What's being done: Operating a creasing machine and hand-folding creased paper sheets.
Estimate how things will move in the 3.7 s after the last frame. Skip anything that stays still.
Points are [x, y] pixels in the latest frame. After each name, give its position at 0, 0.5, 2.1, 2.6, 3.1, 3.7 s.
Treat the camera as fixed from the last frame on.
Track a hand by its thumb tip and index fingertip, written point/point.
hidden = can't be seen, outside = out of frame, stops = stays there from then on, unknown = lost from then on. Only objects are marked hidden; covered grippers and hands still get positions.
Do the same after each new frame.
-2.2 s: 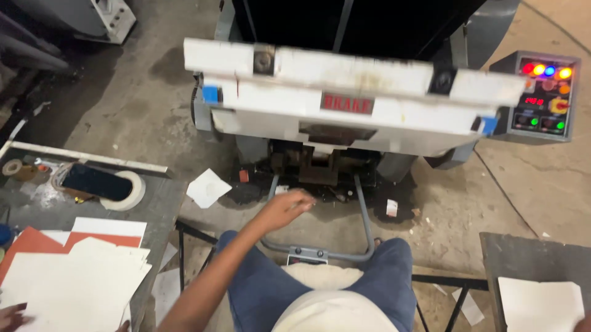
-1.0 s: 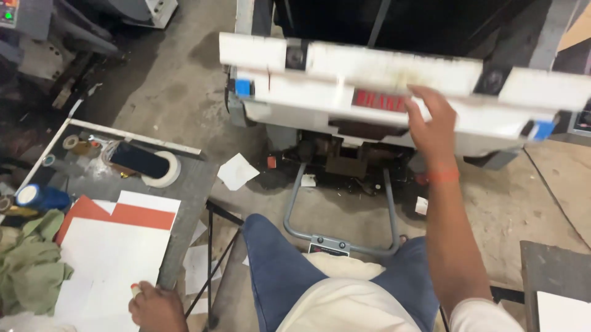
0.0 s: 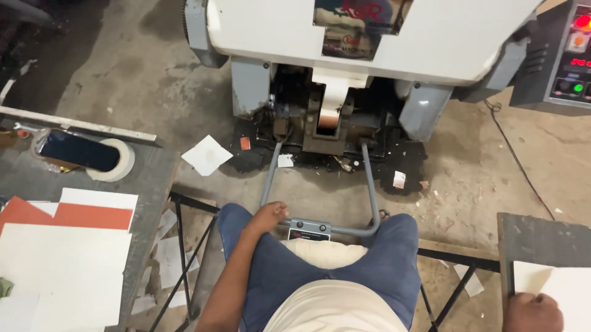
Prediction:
white die-cut paper sheet: [556, 288] hidden hidden hidden [356, 67] [186, 222]
white die-cut paper sheet: hidden [548, 286] [548, 286] [548, 286] [443, 203] [340, 121]
left hand: [288, 217]/[287, 211] [333, 196]/[334, 197] [264, 226]/[261, 216] [286, 216]/[287, 212] [346, 189]/[345, 185] [176, 263]/[180, 247]
right hand: [531, 305]/[534, 306] [578, 248]/[579, 233] [516, 273]/[525, 282] unknown

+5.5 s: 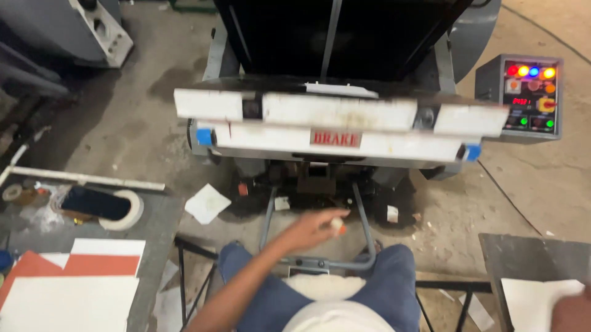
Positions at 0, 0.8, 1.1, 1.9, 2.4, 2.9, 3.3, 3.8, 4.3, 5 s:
white die-cut paper sheet: [342, 89] [101, 292] [69, 326] [70, 320] [71, 314] [71, 314] [71, 314] hidden hidden hidden
white die-cut paper sheet: hidden [329, 150] [337, 87] hidden hidden [305, 191] [138, 273] [80, 319] [79, 309] [79, 309]
white die-cut paper sheet: [531, 304] [531, 304] [531, 304] outside [555, 324] [331, 172] [320, 154] hidden hidden hidden
white die-cut paper sheet: hidden hidden hidden hidden [513, 312] [513, 312] [513, 312] [513, 312] [549, 326] hidden
left hand: [335, 233]/[345, 213] [114, 329]/[110, 312] outside [299, 274]/[299, 266] [306, 264]/[309, 250] [333, 223]/[326, 192] [141, 315]/[145, 299] [140, 320]/[132, 316] [296, 270]/[298, 262] [325, 244]/[327, 243]
right hand: [571, 283]/[571, 267] [330, 175]/[331, 166] [359, 121]/[362, 114] [515, 329]/outside outside [355, 201]/[344, 188] [330, 173]/[328, 165] [443, 196]/[442, 195] [515, 321]/[529, 329] unknown

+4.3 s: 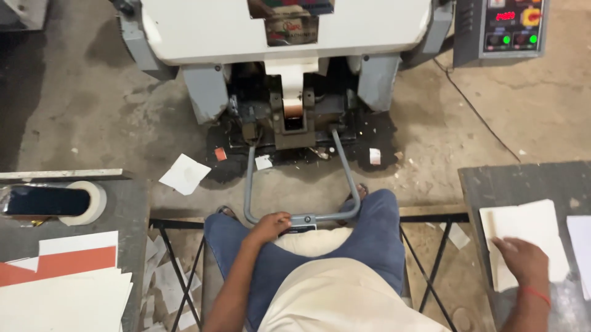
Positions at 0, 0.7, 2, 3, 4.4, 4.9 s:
white die-cut paper sheet: [528, 240] hidden hidden hidden [78, 325] [62, 286]
white die-cut paper sheet: hidden [516, 236] [516, 236] [533, 229] [286, 17] hidden
left hand: [289, 228]/[289, 220] [311, 200]/[313, 199] [156, 287]/[147, 285] [294, 214]/[294, 209] [142, 327]/[121, 327] [246, 209]/[250, 194]

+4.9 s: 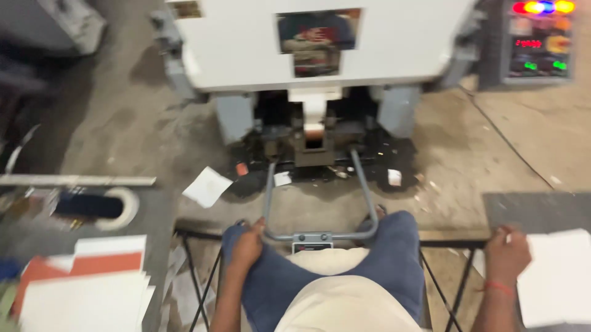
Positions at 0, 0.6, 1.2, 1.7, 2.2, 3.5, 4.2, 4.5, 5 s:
white die-cut paper sheet: hidden hidden [314, 130] [180, 235] [92, 315] [92, 315] [92, 315] hidden hidden
white die-cut paper sheet: [556, 277] [568, 266] [424, 138] [302, 126] hidden [326, 57] [174, 235] [86, 310] [94, 279]
white die-cut paper sheet: hidden [522, 256] [522, 256] [522, 256] [522, 256] hidden [308, 127] [299, 69] hidden
left hand: [257, 235]/[262, 221] [287, 237]/[285, 231] [335, 175]/[325, 149] [183, 273]/[180, 257] [158, 306]/[140, 307] [321, 199]/[325, 198] [188, 284]/[191, 265] outside/[135, 326] [280, 244]/[278, 230]
right hand: [493, 230]/[494, 233] [528, 280]/[531, 290] [445, 183]/[439, 167] [326, 146]/[318, 142] [355, 99]/[359, 98] unknown

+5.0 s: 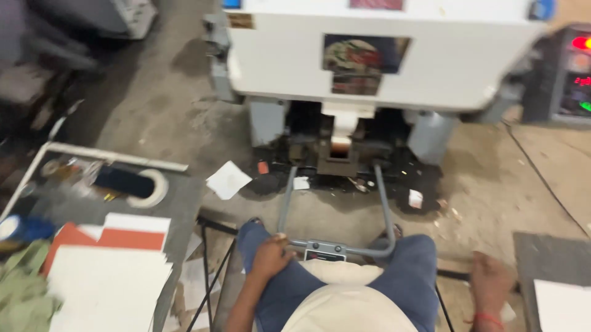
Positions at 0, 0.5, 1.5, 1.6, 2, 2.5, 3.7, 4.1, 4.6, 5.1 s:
white die-cut paper sheet: hidden hidden [330, 195] [304, 201] [104, 305] [123, 281] [123, 281] [123, 281] hidden hidden
white die-cut paper sheet: [563, 306] [581, 307] [350, 160] [343, 157] [349, 103] hidden [362, 101] [315, 198] [112, 285] [113, 274]
white die-cut paper sheet: hidden hidden [552, 298] [552, 298] [552, 298] [552, 298] [515, 150] [347, 146] [358, 74] hidden
left hand: [290, 254]/[290, 239] [312, 242]/[311, 238] [336, 228]/[339, 202] [298, 238]/[309, 222] [138, 322]/[132, 310] [281, 246]/[283, 243] [363, 182]/[361, 179] [296, 235]/[306, 219] [156, 317]/[145, 309] [302, 249]/[299, 232]
right hand: [476, 258]/[476, 256] [546, 318]/[538, 301] [360, 189]/[351, 176] [354, 184]/[343, 174] [350, 124]/[353, 109] [499, 246]/[495, 235] [528, 215]/[521, 198] [359, 176]/[348, 167] [361, 106]/[368, 92] [514, 257]/[520, 255]

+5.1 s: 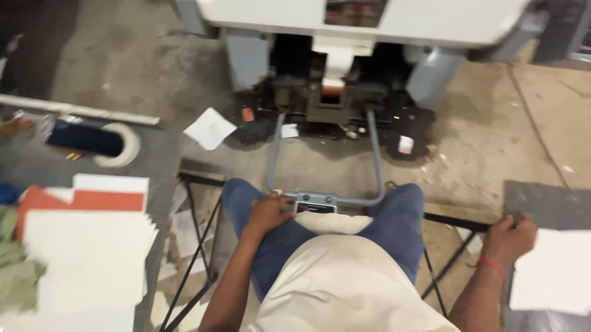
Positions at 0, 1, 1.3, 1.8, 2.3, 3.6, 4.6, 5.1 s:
white die-cut paper sheet: hidden hidden [346, 88] [162, 204] [95, 251] [95, 251] hidden hidden
white die-cut paper sheet: [554, 270] outside [418, 94] [351, 81] hidden [366, 13] [98, 254] [95, 246]
white die-cut paper sheet: hidden [554, 256] [554, 256] [554, 256] [554, 256] [583, 264] [360, 15] hidden
left hand: [292, 213]/[289, 196] [339, 188]/[342, 187] [353, 135]/[349, 115] [157, 248]/[158, 230] [181, 238]/[177, 233] [300, 203]/[299, 199] [136, 272]/[126, 258] [227, 185]/[225, 181]
right hand: [501, 220]/[508, 217] [590, 263]/[584, 259] [415, 142]/[413, 125] [352, 111]/[346, 100] [390, 129]/[390, 126] [546, 273]/[548, 270] [367, 39]/[376, 24] [514, 222]/[524, 221]

